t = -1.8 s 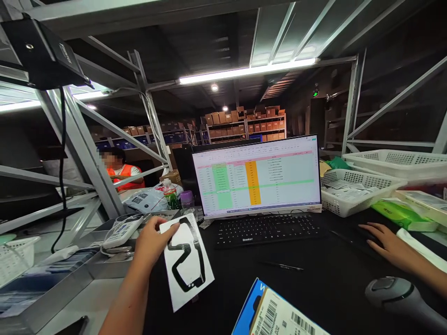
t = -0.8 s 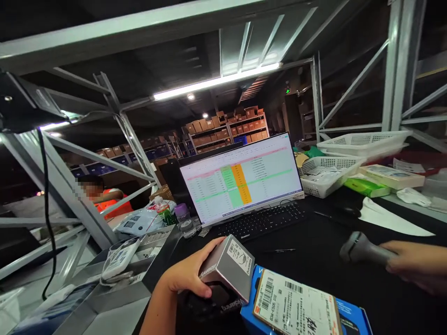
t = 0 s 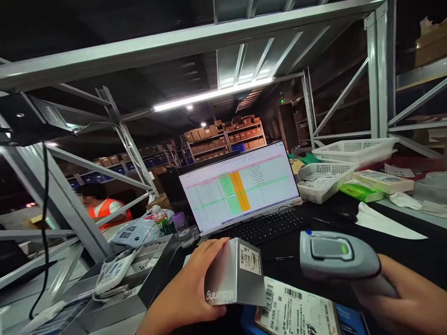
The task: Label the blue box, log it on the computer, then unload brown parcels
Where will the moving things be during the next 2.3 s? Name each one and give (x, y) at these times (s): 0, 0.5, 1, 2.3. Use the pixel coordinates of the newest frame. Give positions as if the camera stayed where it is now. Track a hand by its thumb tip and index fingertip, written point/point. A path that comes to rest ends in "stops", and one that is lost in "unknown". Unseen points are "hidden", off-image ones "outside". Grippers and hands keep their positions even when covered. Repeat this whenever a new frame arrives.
small silver and black product box: (232, 277) (201, 284) (208, 289) (204, 291)
gray handheld barcode scanner: (346, 262) (376, 245) (400, 231) (435, 237)
black computer mouse: (342, 216) (342, 216) (342, 216) (351, 220)
left hand: (221, 311)/(225, 241) (198, 291)/(192, 245) (205, 298)/(200, 263) (192, 305)/(189, 254)

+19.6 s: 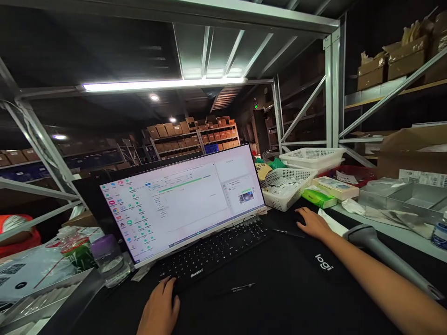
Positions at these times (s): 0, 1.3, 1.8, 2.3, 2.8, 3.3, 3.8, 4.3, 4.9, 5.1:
left hand: (172, 293)/(173, 279) (168, 299)/(174, 280) (169, 298)/(174, 280) (169, 299)/(174, 280) (168, 299)/(174, 280) stops

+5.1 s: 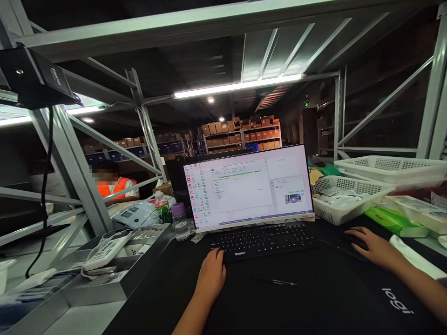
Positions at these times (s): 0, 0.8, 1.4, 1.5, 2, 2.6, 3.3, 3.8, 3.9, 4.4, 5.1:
right hand: (351, 243)/(344, 234) (351, 242)/(343, 231) (350, 239)/(345, 230) (351, 239)/(345, 230) (350, 239)/(344, 230) (355, 239)/(348, 229) (357, 239)/(349, 229) (357, 239)/(348, 229) (357, 239)/(348, 230) (356, 239)/(349, 230) (357, 239)/(347, 225)

